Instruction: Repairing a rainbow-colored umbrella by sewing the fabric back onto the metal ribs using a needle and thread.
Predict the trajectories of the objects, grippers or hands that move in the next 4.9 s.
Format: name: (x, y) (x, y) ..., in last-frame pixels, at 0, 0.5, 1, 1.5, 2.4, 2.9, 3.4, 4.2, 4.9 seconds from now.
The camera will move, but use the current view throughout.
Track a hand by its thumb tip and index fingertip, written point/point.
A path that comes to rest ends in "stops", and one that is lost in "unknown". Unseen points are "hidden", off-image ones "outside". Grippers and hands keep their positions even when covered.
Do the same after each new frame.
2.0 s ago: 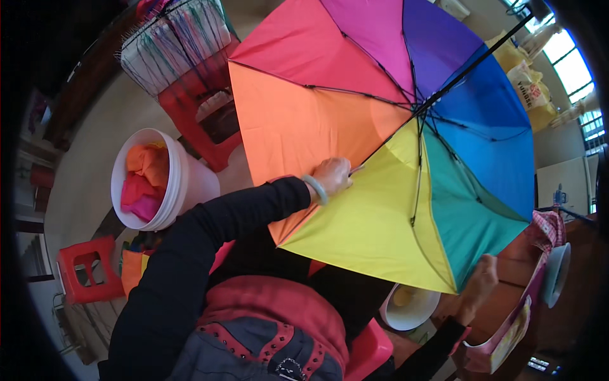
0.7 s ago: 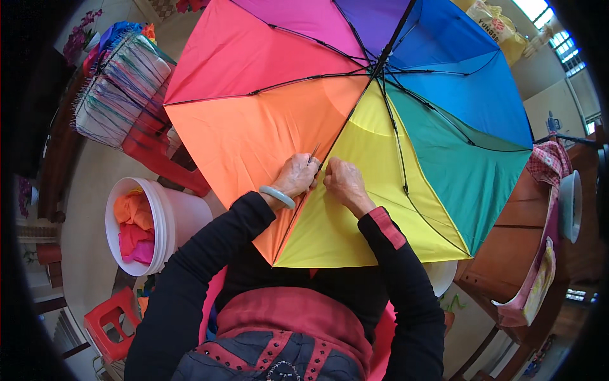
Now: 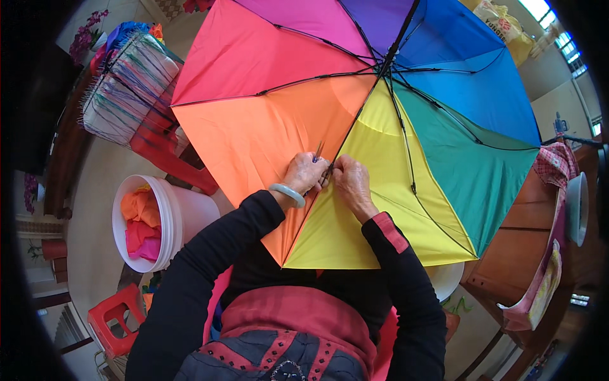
blue-handled thread snips: (316, 158) (306, 158) (304, 159) (301, 157) (302, 157) (311, 160) (326, 160) (316, 163) (316, 163)
sewing needle with thread: (332, 166) (332, 167) (332, 166) (329, 167) (332, 164) (336, 167) (589, 269) (337, 168) (336, 167)
left hand: (327, 161)/(325, 170) (315, 159)/(316, 164) (318, 160)/(317, 165) (314, 158)/(314, 164) (316, 158)/(315, 164) (325, 161)/(321, 170) (341, 165)/(332, 175) (326, 164)/(324, 174) (328, 164)/(329, 173)
right hand: (338, 168)/(338, 169) (342, 172)/(335, 170) (342, 173)/(334, 168) (337, 172)/(330, 169) (337, 168)/(332, 169) (342, 166)/(341, 167) (584, 244)/(588, 245) (344, 174)/(345, 170) (342, 169)/(343, 169)

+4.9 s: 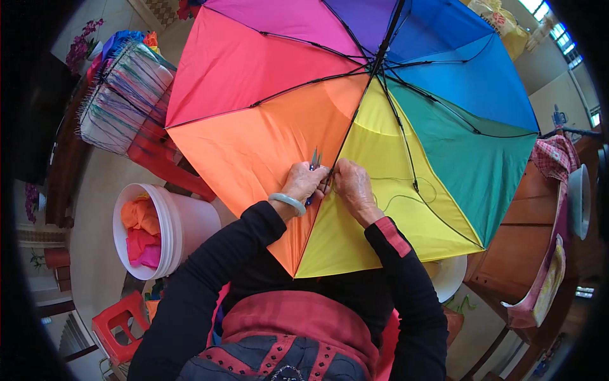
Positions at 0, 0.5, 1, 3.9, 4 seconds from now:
blue-handled thread snips: (313, 167) (304, 166) (311, 167) (308, 147) (311, 147)
sewing needle with thread: (333, 170) (336, 175) (339, 174) (481, 130) (498, 137)
left hand: (325, 168)/(326, 177) (314, 165)/(318, 174) (324, 168)/(323, 175) (312, 150)/(304, 155) (314, 151)/(307, 155)
right hand: (339, 172)/(341, 172) (338, 189)/(346, 177) (340, 185)/(348, 178) (478, 126)/(479, 125) (499, 132)/(501, 131)

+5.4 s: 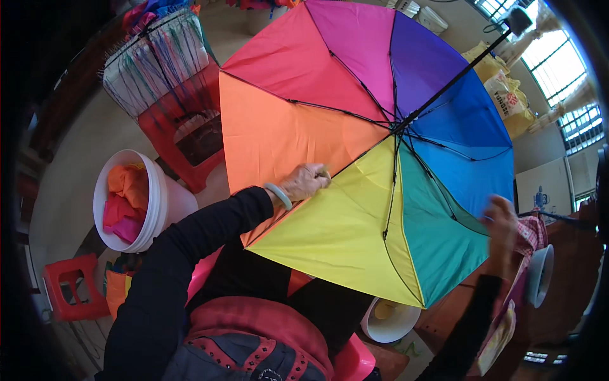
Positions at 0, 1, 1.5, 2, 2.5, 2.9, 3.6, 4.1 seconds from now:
blue-handled thread snips: (320, 174) (312, 167) (316, 182) (318, 181) (312, 190) (317, 183) (308, 180) (332, 200)
sewing needle with thread: (491, 202) (541, 218) (521, 284) (533, 306) (538, 325) (538, 335) (463, 269) (448, 268)
left hand: (327, 182)/(324, 183) (319, 178)/(315, 181) (319, 191)/(316, 188) (316, 186)/(313, 183) (307, 191)/(302, 189) (313, 188)/(310, 188) (311, 189)/(300, 184) (327, 205)/(322, 200)
right hand: (488, 207)/(486, 200) (544, 232)/(550, 217) (530, 288)/(533, 278) (533, 312)/(542, 305) (546, 332)/(547, 324) (532, 338)/(540, 340) (462, 270)/(460, 270) (446, 268)/(444, 268)

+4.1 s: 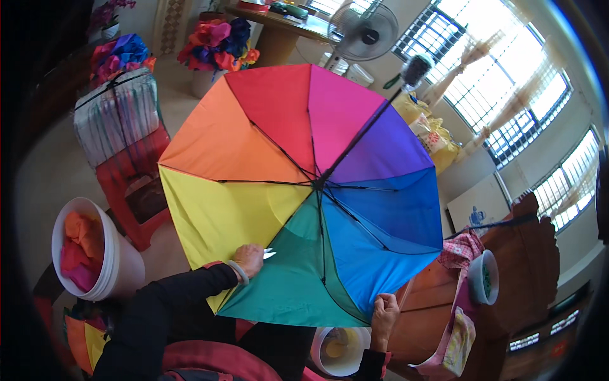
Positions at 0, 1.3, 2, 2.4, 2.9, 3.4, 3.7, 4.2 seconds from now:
blue-handled thread snips: (264, 254) (251, 248) (250, 246) (249, 246) (242, 251) (245, 247) (238, 246) (245, 248)
sewing needle with thread: (381, 297) (277, 244) (265, 251) (263, 253) (266, 256) (261, 255) stops
left hand: (260, 259)/(255, 254) (257, 249)/(252, 260) (258, 250)/(254, 259) (259, 251)/(256, 258) (251, 247)/(252, 255) (253, 248)/(250, 251) (249, 248)/(246, 251) (255, 249)/(252, 254)
right hand: (379, 297)/(377, 298) (277, 252)/(279, 251) (266, 257)/(268, 258) (267, 255)/(268, 257) (270, 263)/(271, 259) (265, 264)/(264, 256) stops

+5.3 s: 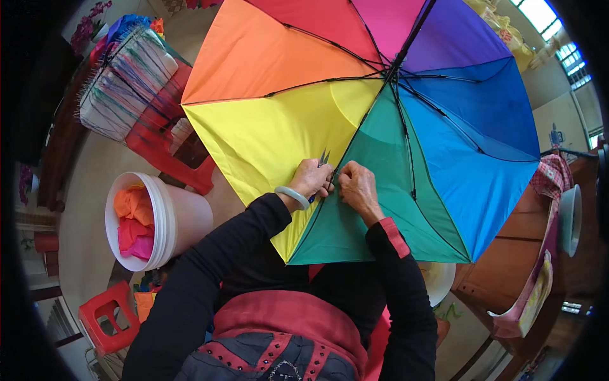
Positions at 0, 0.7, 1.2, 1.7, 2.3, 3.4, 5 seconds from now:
blue-handled thread snips: (322, 164) (328, 161) (318, 161) (318, 161) (315, 161) (307, 167) (325, 170)
sewing needle with thread: (338, 173) (568, 263) (346, 160) (335, 170) (334, 166) (339, 172) (582, 262)
left hand: (332, 166)/(330, 175) (338, 170)/(329, 175) (329, 165)/(325, 176) (327, 165)/(324, 176) (327, 166)/(326, 174) (318, 163)/(316, 170) (338, 181)/(331, 178)
right hand: (348, 169)/(348, 173) (569, 265)/(572, 260) (351, 168)/(352, 168) (339, 180)/(343, 176) (337, 170)/(341, 170) (337, 186)/(347, 175) unknown

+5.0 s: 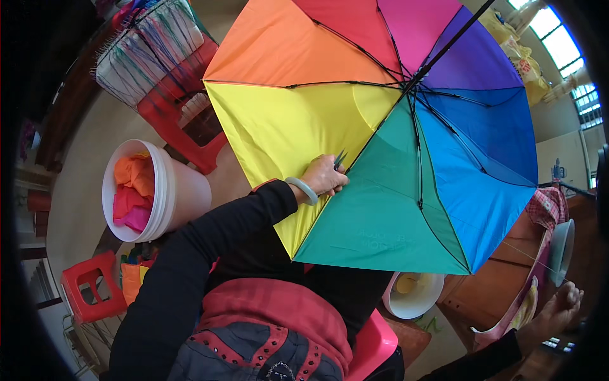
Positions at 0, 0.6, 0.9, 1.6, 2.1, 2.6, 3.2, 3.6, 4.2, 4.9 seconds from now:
blue-handled thread snips: (337, 165) (335, 147) (326, 127) (333, 142) (336, 143) (328, 136) (323, 129) (327, 130) (335, 146) (328, 145)
sewing needle with thread: (569, 285) (567, 200) (400, 160) (468, 156) (517, 201) (511, 146) (340, 146) (562, 167) (547, 253) (546, 293)
left hand: (348, 177)/(341, 174) (340, 150)/(340, 148) (340, 137)/(337, 140) (332, 147)/(326, 150) (335, 151)/(329, 149) (343, 146)/(340, 149) (333, 136)/(330, 140) (335, 139)/(331, 143) (334, 154)/(332, 150) (327, 156)/(319, 145)
right hand: (577, 298)/(573, 303) (568, 226)/(568, 217) (408, 167)/(406, 165) (473, 148)/(474, 149) (527, 200)/(526, 199) (520, 156)/(516, 150) (345, 142)/(343, 142) (575, 180)/(573, 159) (555, 261)/(556, 248) (553, 307)/(558, 295)

